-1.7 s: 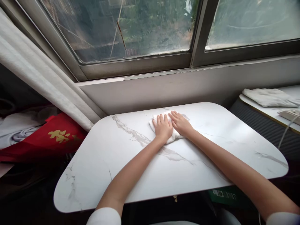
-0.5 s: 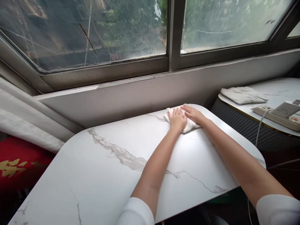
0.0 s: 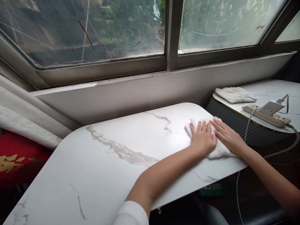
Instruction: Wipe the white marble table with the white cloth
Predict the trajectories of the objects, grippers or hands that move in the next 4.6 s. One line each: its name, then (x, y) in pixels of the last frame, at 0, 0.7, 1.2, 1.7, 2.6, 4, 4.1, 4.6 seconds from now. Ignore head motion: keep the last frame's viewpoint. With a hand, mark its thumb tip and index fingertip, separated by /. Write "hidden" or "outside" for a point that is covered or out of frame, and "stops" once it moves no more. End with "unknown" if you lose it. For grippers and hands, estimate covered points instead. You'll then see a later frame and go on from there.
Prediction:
folded white cloth: (213, 139) (180, 146) (160, 119) (161, 136) (137, 126) (97, 156) (100, 144) (81, 146)
left hand: (215, 133)/(209, 123) (181, 138)/(180, 128) (158, 113)/(157, 109) (160, 131)/(158, 123) (135, 121)/(135, 116) (95, 146)/(100, 137) (97, 137)/(101, 130) (83, 137)/(89, 131)
right hand: (215, 131)/(208, 122) (184, 137)/(180, 127) (162, 112)/(160, 108) (163, 130)/(160, 123) (137, 122)/(135, 117) (98, 149)/(97, 139) (101, 139)/(100, 130) (78, 145)/(86, 133)

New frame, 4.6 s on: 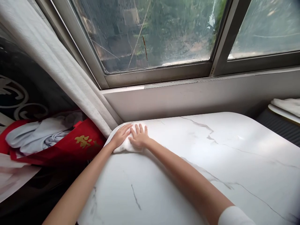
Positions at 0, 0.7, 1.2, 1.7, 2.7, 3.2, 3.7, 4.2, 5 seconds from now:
folded white cloth: (128, 139) (112, 200) (144, 132) (165, 151) (188, 130) (222, 154) outside (234, 127) (272, 196)
left hand: (130, 130)/(133, 126) (110, 182)/(115, 165) (141, 126)/(142, 122) (163, 143)/(161, 134) (187, 125)/(183, 119) (220, 146)/(212, 133) outside/(299, 162) (238, 122)/(234, 116) (286, 196)/(268, 167)
right hand: (128, 137)/(131, 127) (106, 206)/(113, 169) (145, 128)/(147, 120) (167, 146)/(166, 133) (189, 124)/(187, 118) (221, 144)/(215, 133) outside/(288, 156) (238, 119)/(233, 114) (270, 184)/(265, 160)

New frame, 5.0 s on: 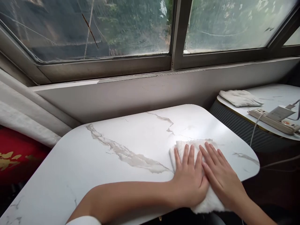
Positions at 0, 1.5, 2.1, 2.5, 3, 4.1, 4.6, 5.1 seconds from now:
folded white cloth: (202, 175) (137, 204) (120, 135) (105, 136) outside (73, 154) (102, 211) (133, 138)
left hand: (209, 173)/(203, 150) (135, 191)/(140, 168) (119, 127)/(121, 121) (104, 130)/(108, 124) (50, 212)/(65, 186) (74, 144)/(82, 137) (100, 195)/(106, 172) (131, 130)/(131, 123)
right hand: (203, 165)/(200, 145) (136, 199)/(137, 167) (121, 130)/(123, 120) (104, 132)/(109, 123) outside/(55, 196) (73, 151)/(81, 137) (105, 205)/(103, 175) (134, 130)/(132, 122)

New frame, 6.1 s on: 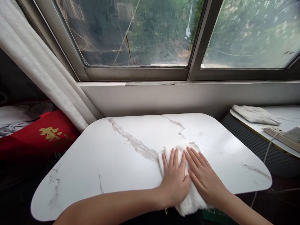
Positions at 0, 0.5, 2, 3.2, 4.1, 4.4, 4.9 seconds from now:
folded white cloth: (186, 178) (178, 130) (210, 132) (195, 172) (166, 129) (171, 157) (143, 171)
left hand: (187, 171)/(185, 151) (178, 125)/(178, 120) (210, 127)/(207, 121) (196, 163)/(197, 150) (163, 121)/(163, 117) (167, 145)/(166, 135) (141, 154)/(143, 141)
right hand: (187, 169)/(183, 151) (180, 124)/(177, 118) (209, 126)/(204, 121) (196, 162)/(192, 146) (166, 123)/(164, 118) (175, 150)/(168, 139) (150, 170)/(145, 150)

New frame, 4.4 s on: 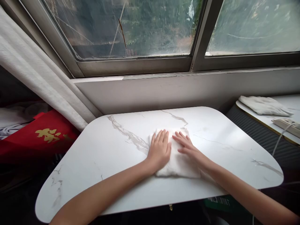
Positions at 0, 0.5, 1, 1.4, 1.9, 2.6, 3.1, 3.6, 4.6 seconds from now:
folded white cloth: (174, 154) (146, 171) (134, 122) (124, 123) (104, 175) (94, 140) (107, 132) (130, 181) (169, 134)
left hand: (170, 142)/(169, 132) (143, 152)/(144, 139) (133, 114)/(134, 112) (123, 115)/(126, 112) (102, 157)/(110, 145) (95, 130)/(99, 126) (108, 122)/(111, 119) (123, 166)/(127, 151) (168, 126)/(166, 120)
right hand: (179, 147)/(171, 136) (153, 170)/(147, 148) (135, 118)/(136, 113) (123, 118)/(124, 114) (91, 183)/(104, 154) (95, 135)/(98, 126) (109, 128)/(111, 120) (131, 179)/(129, 154) (171, 131)/(169, 122)

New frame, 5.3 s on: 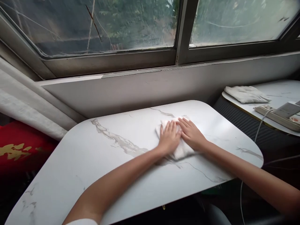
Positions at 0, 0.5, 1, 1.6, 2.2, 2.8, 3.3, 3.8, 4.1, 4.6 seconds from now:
folded white cloth: (180, 138) (186, 118) (231, 154) (200, 115) (221, 137) (197, 155) (173, 118) (175, 135) (170, 181) (144, 134)
left hand: (180, 130)/(177, 121) (190, 111)/(184, 106) (247, 151)/(227, 133) (202, 105)/(198, 103) (225, 128)/(216, 120) (199, 144)/(196, 134) (174, 107)/(172, 106) (176, 125)/(172, 119) (169, 170)/(170, 150) (143, 125)/(143, 118)
right hand: (179, 130)/(174, 122) (188, 111)/(184, 106) (233, 147)/(225, 133) (201, 106)/(197, 104) (223, 131)/(216, 121) (197, 148)/(193, 133) (175, 111)/(172, 107) (176, 129)/(172, 121) (178, 176)/(169, 151) (146, 126)/(144, 118)

